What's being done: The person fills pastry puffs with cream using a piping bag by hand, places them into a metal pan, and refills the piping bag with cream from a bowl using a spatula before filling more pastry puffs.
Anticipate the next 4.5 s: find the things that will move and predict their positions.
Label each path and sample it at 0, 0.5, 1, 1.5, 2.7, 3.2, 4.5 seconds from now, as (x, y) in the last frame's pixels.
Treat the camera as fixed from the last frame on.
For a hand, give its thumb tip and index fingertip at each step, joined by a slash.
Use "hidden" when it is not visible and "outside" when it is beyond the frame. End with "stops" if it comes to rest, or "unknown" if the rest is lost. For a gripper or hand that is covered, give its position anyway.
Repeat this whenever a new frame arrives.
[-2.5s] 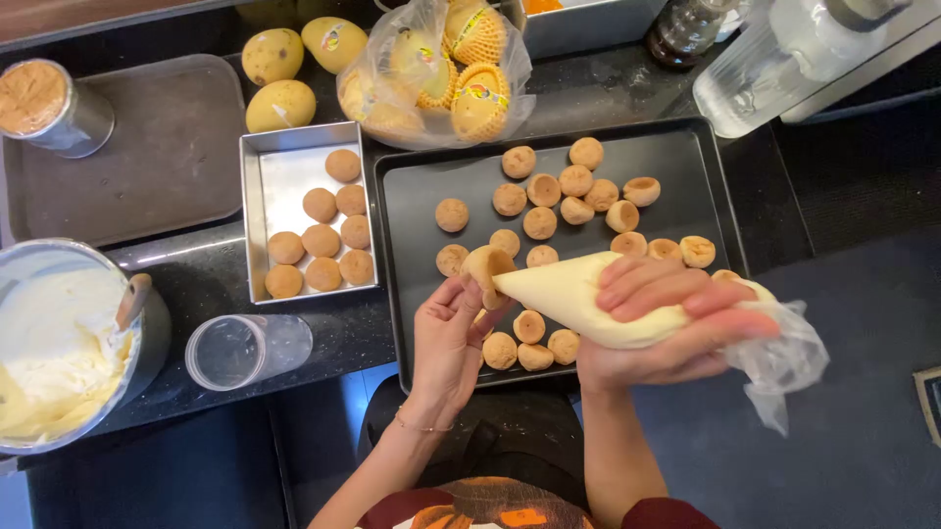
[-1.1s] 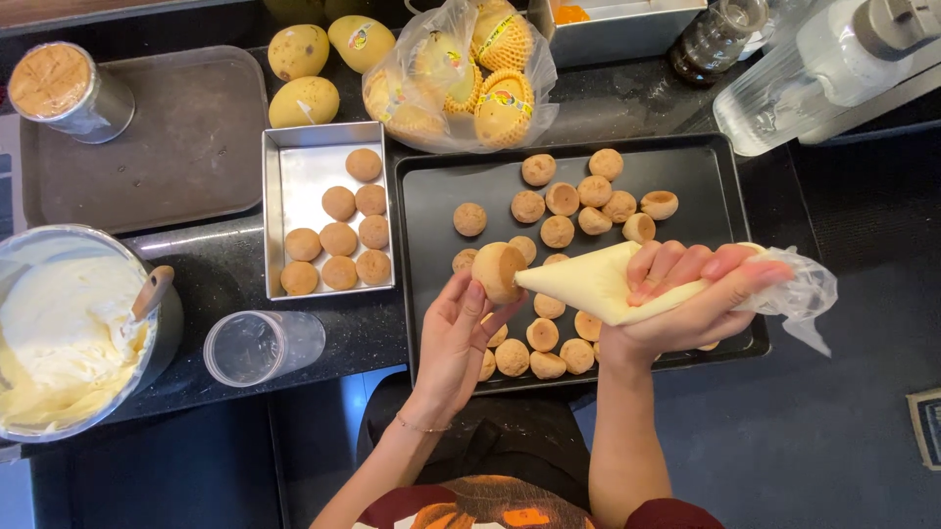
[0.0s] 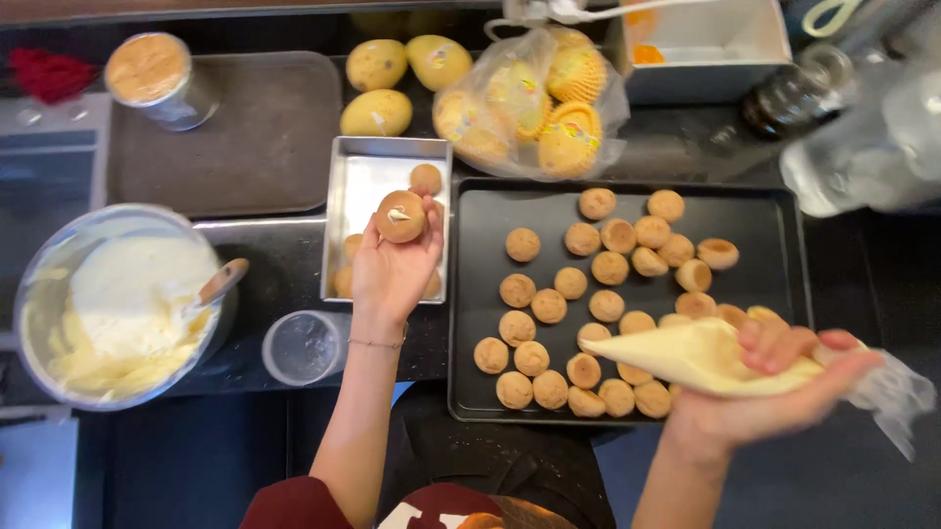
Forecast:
piping bag of cream: (720, 360) (658, 302) (627, 291) (654, 297) (673, 311) (709, 353) (685, 400)
round golden pastry puff: (400, 216) (45, 346) (58, 386) (133, 400) (196, 398) (401, 181) (411, 165)
left hand: (379, 208)/(417, 184) (30, 333)/(19, 328) (87, 379)/(48, 369) (87, 414)/(134, 364) (169, 400)/(183, 385) (396, 170)/(401, 166) (860, 294)/(789, 328)
right hand: (872, 368)/(816, 351) (714, 286)/(710, 304) (678, 271)/(677, 298) (705, 285)/(702, 308) (734, 296)/(719, 304) (831, 346)/(789, 345) (772, 349)/(766, 426)

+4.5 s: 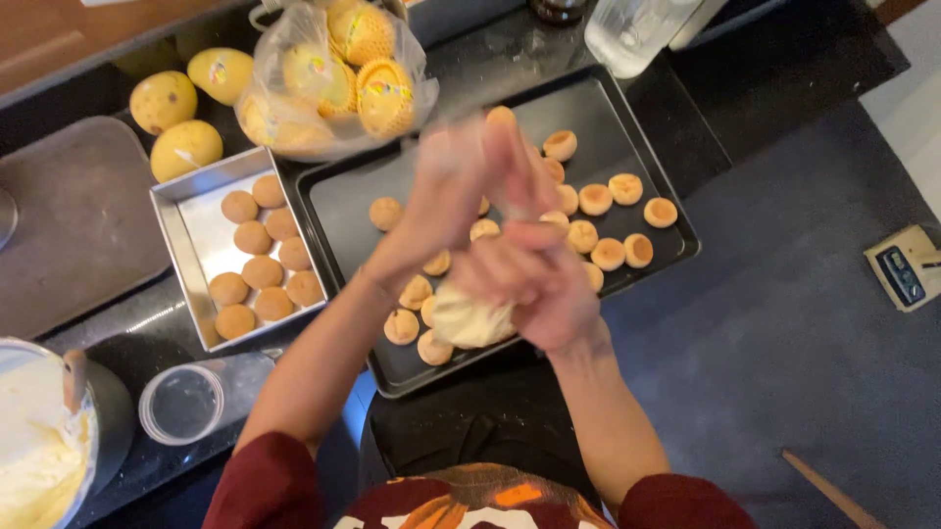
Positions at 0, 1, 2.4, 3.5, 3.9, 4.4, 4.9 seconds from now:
piping bag of cream: (473, 306) (747, 302) (594, 256) (626, 247) (665, 232) (716, 239) (599, 255)
round golden pastry puff: (501, 119) (501, 119) (501, 119) (501, 119) (501, 119) (498, 145) (455, 268)
tall clear plastic cup: (203, 398) (203, 398) (176, 415) (154, 418) stops
left hand: (517, 147)/(520, 202) (779, 330)/(747, 312) (200, 414)/(118, 397) (360, 429)/(375, 432) (495, 143)/(480, 129) (483, 150)/(493, 149) (430, 276)/(456, 256)
right hand: (530, 225)/(560, 291) (806, 281)/(775, 283) (620, 213)/(604, 225) (668, 207)/(647, 218) (720, 204)/(692, 213) (776, 210)/(744, 232) (681, 231)/(603, 238)

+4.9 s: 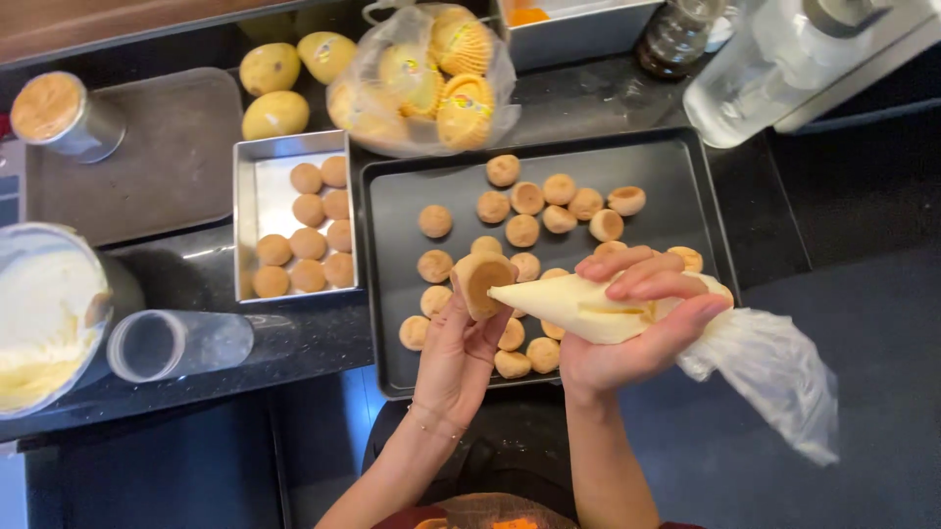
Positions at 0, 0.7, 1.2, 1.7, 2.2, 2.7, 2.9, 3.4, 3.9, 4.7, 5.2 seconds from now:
piping bag of cream: (632, 312) (477, 298) (478, 288) (489, 292) (485, 298) (414, 275) (381, 263) (499, 228) (397, 223) (486, 226) (568, 234)
round golden pastry puff: (484, 284) (401, 279) (395, 275) (388, 282) (383, 288) (369, 268) (342, 264) (167, 323) outside (148, 451) (258, 209)
left hand: (457, 285)/(489, 272) (362, 285)/(398, 267) (346, 284)/(393, 264) (334, 269)/(377, 244) (335, 273)/(377, 250) (319, 248)/(362, 229) (288, 248)/(336, 230) (81, 349)/(123, 300) outside (90, 462)/(125, 431) (207, 202)/(243, 178)
right hand: (728, 311)/(641, 294) (541, 268)/(502, 292) (540, 250)/(514, 277) (576, 280)/(512, 277) (557, 284)/(506, 302) (403, 269)/(410, 264) (363, 251)/(373, 242) (551, 188)/(524, 183) (421, 183)/(408, 197) (524, 194)/(502, 194) (610, 191)/(598, 196)

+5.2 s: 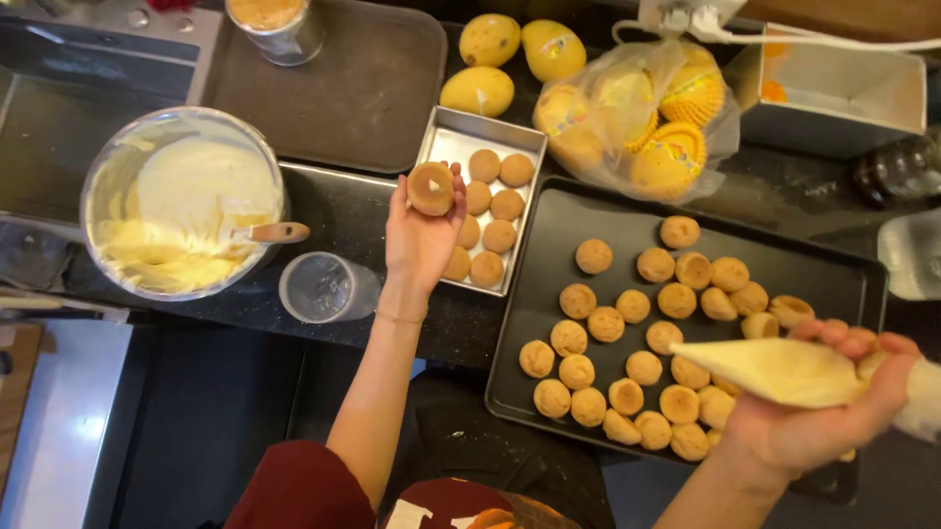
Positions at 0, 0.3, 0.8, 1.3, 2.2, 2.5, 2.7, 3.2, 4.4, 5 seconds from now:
piping bag of cream: (801, 372) (737, 317) (680, 295) (730, 332) (850, 419) (687, 331) (711, 357) (663, 317) outside outside
round golden pastry puff: (431, 187) (113, 309) (117, 301) (203, 355) (383, 225) (441, 183) stops
round golden pastry puff: (626, 397) (626, 397) (626, 397) (626, 397) (626, 397) hidden hidden hidden (619, 352) (654, 359)
left hand: (402, 172)/(444, 159) (74, 335)/(96, 287) (105, 302)/(82, 299) (175, 358)/(199, 340) (493, 200)/(487, 166) (697, 289)/(736, 304) (792, 214)/(774, 331) (817, 153)/(782, 187) (644, 377)/(629, 352) (669, 383)/(714, 377)
right hand: (897, 360)/(865, 351) (811, 290)/(790, 284) (742, 264)/(727, 256) unknown

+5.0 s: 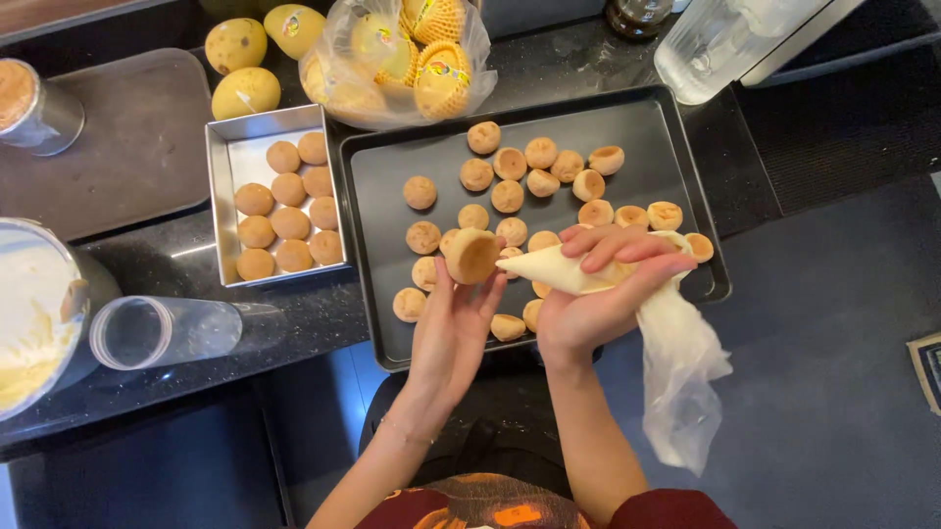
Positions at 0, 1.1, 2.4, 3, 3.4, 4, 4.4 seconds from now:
piping bag of cream: (617, 276) (731, 284) (808, 370) (812, 362) (796, 375) (773, 394) (801, 366)
round golden pastry puff: (470, 256) (495, 284) stops
round golden pastry puff: (534, 314) (534, 314) (626, 344) (634, 352) stops
left hand: (435, 258)/(481, 238) (480, 287)/(475, 277) (625, 357)/(629, 329) (639, 376)/(624, 327) (617, 357)/(631, 319) (611, 362)/(635, 329) (619, 362)/(623, 322)
right hand: (692, 270)/(625, 259) (809, 259)/(762, 260) (876, 373)/(776, 345) (889, 347)/(794, 340) (867, 405)/(783, 348) (784, 394)/(721, 347) (904, 383)/(819, 294)

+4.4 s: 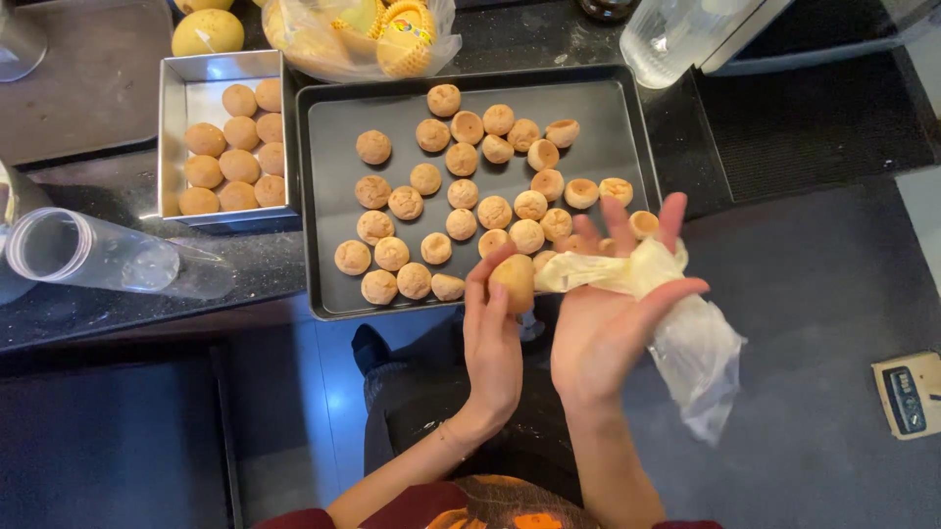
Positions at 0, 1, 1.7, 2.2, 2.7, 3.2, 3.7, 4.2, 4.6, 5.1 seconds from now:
piping bag of cream: (640, 276) (644, 258) (304, 195) (334, 150) (261, 128) outside outside outside (51, 265) (166, 282)
round golden pastry puff: (512, 284) (509, 276) (276, 229) (175, 115) (194, 116) stops
left hand: (493, 284)/(505, 250) (515, 299)/(494, 242) (225, 214)/(268, 188) (172, 107)/(176, 100) (234, 168)/(212, 135) outside outside outside outside (84, 289)/(102, 282)
right hand: (715, 281)/(662, 210) (650, 226)/(604, 234) (270, 165)/(270, 159) (319, 124)/(324, 112) (245, 136)/(249, 100) outside outside outside/(11, 207) (130, 207)/(136, 213) (210, 222)/(212, 238)

